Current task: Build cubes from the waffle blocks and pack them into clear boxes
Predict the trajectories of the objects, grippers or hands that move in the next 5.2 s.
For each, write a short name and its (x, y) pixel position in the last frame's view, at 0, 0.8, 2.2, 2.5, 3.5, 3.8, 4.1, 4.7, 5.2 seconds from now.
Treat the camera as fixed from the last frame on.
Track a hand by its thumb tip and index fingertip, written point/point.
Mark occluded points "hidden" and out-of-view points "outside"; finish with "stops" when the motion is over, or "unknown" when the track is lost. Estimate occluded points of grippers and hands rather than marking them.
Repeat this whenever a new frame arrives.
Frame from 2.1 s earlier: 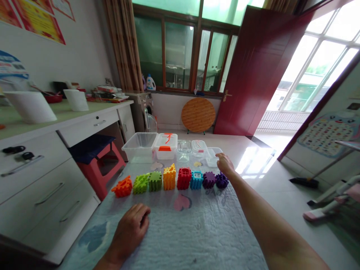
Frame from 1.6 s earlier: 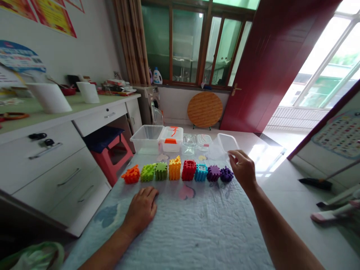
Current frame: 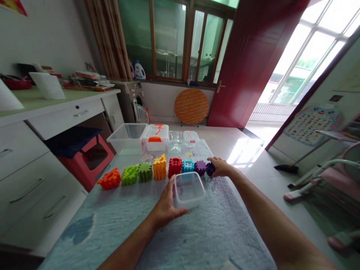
small clear square tub: (188, 190) (187, 192) (185, 196) stops
stack of dark violet waffle blocks: (210, 167) (210, 167) (183, 196) (183, 197) (184, 198) (184, 199) (184, 201) (183, 199) (186, 202)
left hand: (187, 210)/(175, 175) (184, 214)/(177, 179) (186, 218)/(179, 181) stops
right hand: (214, 176)/(207, 161) (213, 174)/(209, 167) (185, 203)/(181, 197) unknown

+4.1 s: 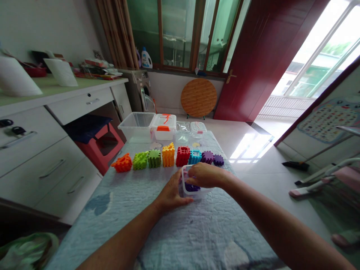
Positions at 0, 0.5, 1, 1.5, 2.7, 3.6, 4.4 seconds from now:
small clear square tub: (194, 183) (195, 182) (196, 182) (198, 183) (195, 183) (197, 184) (234, 160)
stack of dark violet waffle blocks: (192, 186) (191, 185) (194, 187) (194, 187) (194, 187) (195, 188) (228, 165)
stack of dark violet waffle blocks: (218, 160) (218, 160) (218, 160) (218, 159) (195, 181) (194, 182) (227, 160)
left hand: (192, 201)/(187, 168) (193, 201)/(187, 167) (193, 201)/(187, 167) (192, 205)/(187, 169) (193, 206)/(189, 169) (194, 205)/(188, 168) (183, 183)/(185, 172)
right hand: (189, 182)/(193, 182) (193, 184)/(186, 180) (201, 169)/(198, 173) (220, 168)/(215, 156) (199, 190)/(194, 178) (214, 199)/(207, 190) (248, 175)/(243, 175)

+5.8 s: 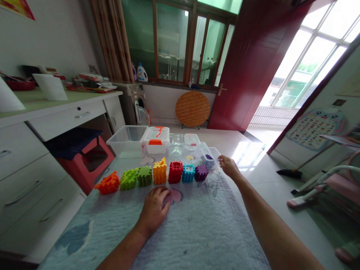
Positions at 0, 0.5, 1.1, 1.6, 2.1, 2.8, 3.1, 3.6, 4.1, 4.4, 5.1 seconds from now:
clear box with pink latches: (191, 143) (191, 143) (191, 143) (191, 143) (190, 142) (190, 142) (193, 135) (196, 180) (180, 214) (178, 217) (177, 215)
clear lid with handle: (191, 138) (191, 138) (191, 138) (191, 138) (190, 137) (189, 137) (195, 131) (199, 173) (181, 208) (178, 211) (176, 209)
left hand: (168, 201)/(171, 194) (168, 201)/(171, 194) (168, 201)/(171, 194) (169, 201)/(171, 195) (168, 201)/(171, 194) (168, 201)/(172, 194) (168, 201)/(172, 194) (163, 190)/(170, 188) (165, 199)/(167, 190) (161, 204)/(161, 196) (159, 203)/(163, 193)
right hand: (221, 160)/(217, 161) (219, 162)/(217, 160) (219, 159)/(217, 156) (204, 150)/(201, 147) (193, 145)/(190, 142) (193, 142)/(190, 140) (200, 137)/(196, 132) (216, 192)/(208, 176) (198, 215)/(194, 203) (192, 207)/(192, 200) (195, 201)/(191, 195)

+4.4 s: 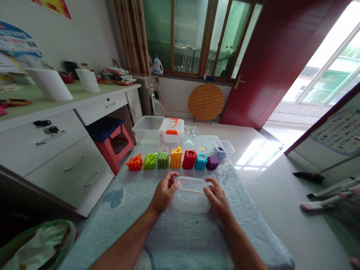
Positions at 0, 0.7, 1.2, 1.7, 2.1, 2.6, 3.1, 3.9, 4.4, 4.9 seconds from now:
clear lid with handle: (191, 191) (190, 187) (190, 186) (190, 183) (189, 183) (190, 182) (202, 171) (228, 182) stops
left hand: (179, 182)/(178, 177) (176, 181)/(179, 174) (177, 180)/(177, 175) (175, 178)/(177, 174) (175, 177)/(178, 174) (175, 175)/(180, 175) (176, 176)/(179, 176) (178, 180)/(173, 188) stops
right hand: (204, 188)/(204, 183) (207, 184)/(204, 180) (207, 182)/(203, 180) (207, 181)/(201, 179) (208, 181)/(203, 181) (200, 190)/(199, 187) (219, 181)/(219, 183) (231, 189)/(232, 193) (231, 188)/(232, 192) (233, 186)/(234, 187)

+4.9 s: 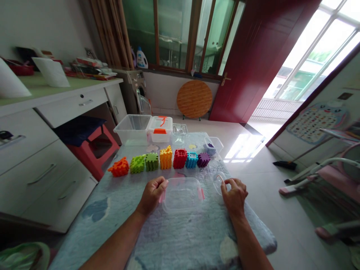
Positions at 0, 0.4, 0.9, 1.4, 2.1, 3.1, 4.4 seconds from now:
stack of purple waffle blocks: (204, 157) (204, 157) (202, 158) (202, 158) (183, 193) (183, 198) (190, 202)
right hand: (224, 182)/(225, 183) (207, 166)/(203, 152) (207, 163)/(198, 151) (207, 163)/(200, 150) (187, 203)/(181, 193) (184, 198)/(186, 204) (193, 173)/(189, 175)

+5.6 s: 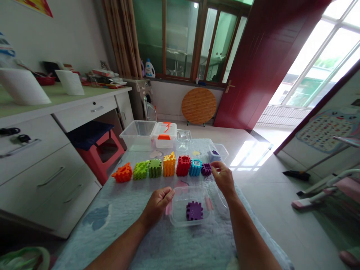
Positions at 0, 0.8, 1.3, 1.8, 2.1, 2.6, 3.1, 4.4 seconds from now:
stack of purple waffle blocks: (206, 170) (205, 171) (192, 195) (178, 206) (179, 209) stops
right hand: (212, 168)/(210, 165) (208, 178)/(202, 165) (196, 207)/(189, 194) (181, 217)/(178, 206) (184, 215)/(180, 206) (193, 215)/(188, 205) (195, 207)/(187, 203) (186, 214)/(184, 206)

